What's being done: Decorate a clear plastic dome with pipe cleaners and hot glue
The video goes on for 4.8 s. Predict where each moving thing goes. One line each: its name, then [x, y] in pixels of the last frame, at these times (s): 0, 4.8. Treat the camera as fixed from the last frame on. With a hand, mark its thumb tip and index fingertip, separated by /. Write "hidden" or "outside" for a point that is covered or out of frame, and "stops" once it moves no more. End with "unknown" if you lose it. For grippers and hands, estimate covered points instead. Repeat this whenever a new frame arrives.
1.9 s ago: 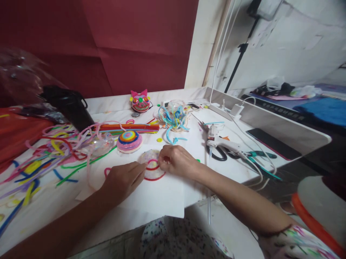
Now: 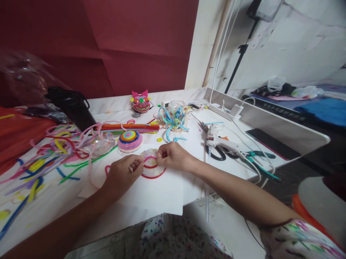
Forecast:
black-handled scissors: [216, 146] [214, 134]
right hand: [160, 161]/[159, 163] [219, 148]/[215, 137]

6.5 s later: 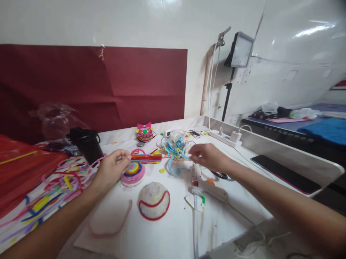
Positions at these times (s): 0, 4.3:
long hot-pink pipe cleaner: [134, 152] [155, 134]
black-handled scissors: [217, 171] [217, 160]
left hand: [132, 158]/[130, 159] [154, 138]/[148, 138]
right hand: [190, 158]/[189, 158] [219, 171]/[214, 161]

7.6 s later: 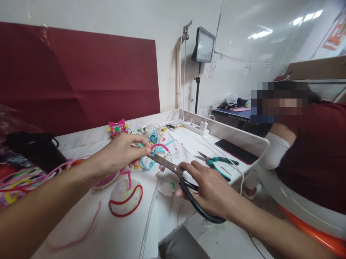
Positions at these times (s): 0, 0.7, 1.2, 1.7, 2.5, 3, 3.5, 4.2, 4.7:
long hot-pink pipe cleaner: [129, 173] [169, 134] [163, 129] [121, 149] [111, 176] [85, 172] [59, 168] [95, 197] [84, 209]
black-handled scissors: [183, 176] [203, 185] [180, 213] [178, 180] [176, 185] [208, 193] [165, 235] [159, 204] [152, 203]
left hand: [151, 150]/[149, 152] [171, 135]/[170, 138] [161, 126]/[163, 128] [134, 138]/[133, 140] [132, 152]/[130, 154] unknown
right hand: [177, 189]/[179, 171] [199, 202]/[196, 180] [191, 244]/[176, 203] [173, 198]/[172, 187] [171, 200]/[169, 184] [203, 231]/[192, 170] outside/[162, 217] [160, 232]/[158, 206] [149, 228]/[149, 200]

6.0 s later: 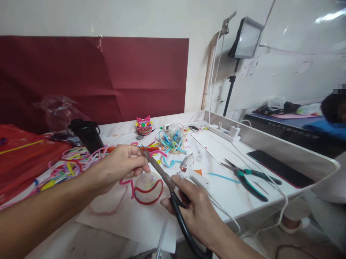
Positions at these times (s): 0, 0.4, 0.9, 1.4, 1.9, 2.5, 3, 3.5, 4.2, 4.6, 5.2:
long hot-pink pipe cleaner: [128, 182] [125, 176] [98, 171] [106, 181] [94, 192] stops
short hot-pink pipe cleaner piece: hidden hidden [128, 240] [128, 240] [124, 241] [129, 202] [149, 181] [149, 179] [154, 174] [152, 172] [150, 171]
black-handled scissors: [173, 191] [173, 184] [210, 157] [210, 163] [207, 163] stops
left hand: [148, 164]/[147, 169] [147, 157]/[145, 163] [109, 166]/[107, 166] [106, 187]/[110, 183] [122, 247]/[120, 248] [125, 202]/[121, 209] [150, 182]/[148, 185] [152, 182]/[151, 184] [155, 179]/[153, 177] [153, 176]/[153, 174] [148, 173]/[150, 175]
right hand: [163, 199]/[167, 187] [162, 190]/[166, 190] [206, 160]/[208, 152] [211, 166]/[212, 159] [210, 167]/[210, 161] [166, 189]/[158, 182] [154, 184]/[153, 187] [153, 179]/[152, 182] [159, 174]/[154, 178] [158, 173]/[154, 174] [158, 171]/[152, 174]

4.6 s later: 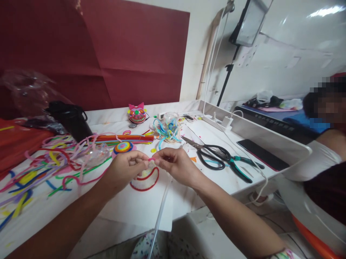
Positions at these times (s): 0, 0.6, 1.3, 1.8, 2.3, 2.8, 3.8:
short hot-pink pipe cleaner piece: [150, 160] [148, 158] [151, 156] [153, 159] [149, 156] [143, 159] [141, 163]
left hand: [150, 163]/[149, 162] [145, 161]/[147, 163] [147, 157]/[148, 160] [149, 158]/[149, 161] [142, 159]/[144, 159] [135, 164]/[139, 163] [139, 166]/[142, 168]
right hand: [155, 161]/[151, 162] [154, 158]/[149, 162] [155, 158]/[149, 158] [156, 159]/[150, 160] [195, 142]/[188, 139] [245, 143]/[253, 147] [148, 165]/[144, 168]

